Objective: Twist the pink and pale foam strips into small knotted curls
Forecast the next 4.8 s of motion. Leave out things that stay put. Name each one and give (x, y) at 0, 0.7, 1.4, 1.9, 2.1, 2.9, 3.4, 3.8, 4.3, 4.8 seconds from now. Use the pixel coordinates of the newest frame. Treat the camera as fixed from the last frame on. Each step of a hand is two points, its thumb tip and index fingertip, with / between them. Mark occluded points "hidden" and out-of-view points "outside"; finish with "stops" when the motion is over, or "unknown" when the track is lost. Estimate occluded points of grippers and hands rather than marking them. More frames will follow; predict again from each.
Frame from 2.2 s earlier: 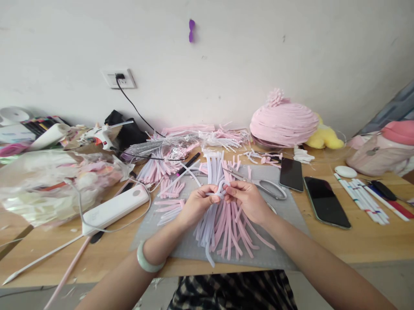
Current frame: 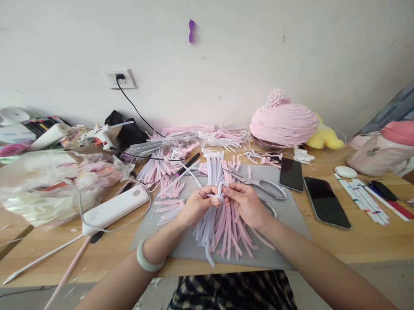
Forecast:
left hand: (222, 200)/(221, 198) (216, 191)/(214, 188) (219, 197)/(216, 192) (218, 193)/(217, 191) (218, 191)/(213, 191) (220, 194)/(217, 194) (213, 189)/(219, 187) (215, 191)/(216, 191) (217, 193)/(217, 192) (216, 192)/(219, 193)

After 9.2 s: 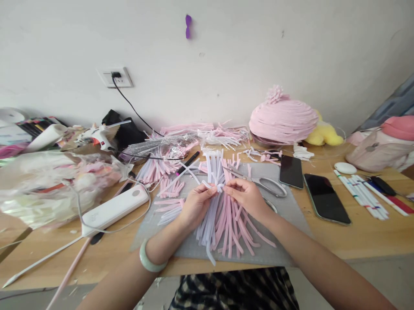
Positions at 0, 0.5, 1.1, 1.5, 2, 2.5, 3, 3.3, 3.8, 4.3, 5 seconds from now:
right hand: (223, 189)/(225, 192) (224, 190)/(224, 190) (224, 186)/(230, 198) (226, 186)/(230, 198) (225, 188)/(230, 200) (223, 186)/(222, 200) (224, 190)/(225, 202) (226, 194)/(221, 191) (224, 197)/(217, 196) (223, 199)/(220, 201) (224, 197)/(221, 199)

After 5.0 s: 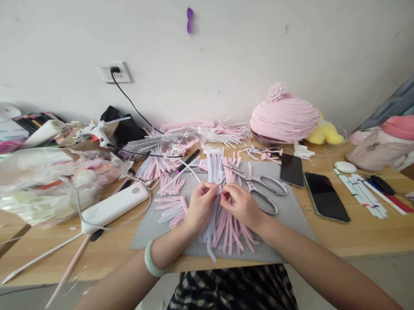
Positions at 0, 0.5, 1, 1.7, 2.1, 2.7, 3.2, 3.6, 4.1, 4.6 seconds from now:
pale lavender fuzzy strip curl: (220, 189) (221, 186) (226, 193) (227, 195) (224, 192) (223, 193) (223, 192) (220, 189) (223, 191) (217, 193)
left hand: (218, 186)/(215, 189) (222, 190)/(217, 191) (230, 196)/(227, 195) (229, 194)/(225, 195) (225, 190)/(224, 191) (225, 190)/(222, 192) (223, 197)/(228, 188) (221, 187)/(219, 190) (224, 195)/(224, 190) (223, 193)/(217, 199)
right hand: (225, 195)/(222, 197) (224, 193)/(223, 195) (227, 183)/(226, 185) (239, 173)/(240, 168) (228, 194)/(221, 195) (227, 196)/(227, 205) (224, 192)/(228, 198) (225, 192)/(227, 203) (224, 192)/(229, 199) (224, 199)/(220, 203)

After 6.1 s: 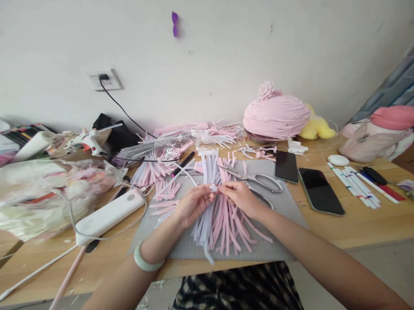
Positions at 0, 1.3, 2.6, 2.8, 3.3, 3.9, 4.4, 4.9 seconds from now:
pale lavender fuzzy strip curl: (214, 188) (216, 194) (215, 194) (213, 195) (215, 197) (215, 195) (214, 189) (215, 190)
left hand: (213, 189)/(216, 187) (218, 191)/(210, 201) (216, 190)/(213, 195) (216, 194)/(213, 197) (216, 196)/(217, 199) (216, 189)/(211, 197) (215, 189)/(213, 198) (216, 191)/(215, 198)
right hand: (218, 188)/(220, 196) (217, 200)/(224, 208) (217, 198)/(227, 208) (217, 199)/(225, 208) (217, 202)/(224, 210) (218, 197)/(225, 206) (218, 193)/(224, 204) (220, 191)/(216, 192)

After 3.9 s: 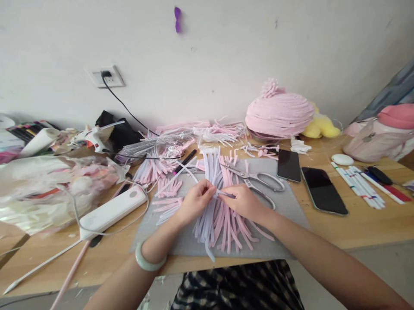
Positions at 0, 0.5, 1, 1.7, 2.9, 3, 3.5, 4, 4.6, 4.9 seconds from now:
left hand: (217, 187)/(213, 195) (217, 187)/(215, 196) (218, 189)/(216, 196) (219, 188)/(218, 190) (217, 189)/(217, 195) (218, 192)/(217, 196) (219, 192)/(219, 196) (216, 184)/(216, 194) (218, 186)/(217, 187) (219, 187)/(218, 189)
right hand: (219, 195)/(226, 205) (219, 192)/(225, 203) (221, 189)/(217, 190) (222, 189)/(214, 184) (218, 195)/(220, 193) (218, 195)/(220, 193) (218, 197)/(219, 196) (223, 191)/(223, 191) (219, 188)/(221, 186) (221, 189)/(221, 186)

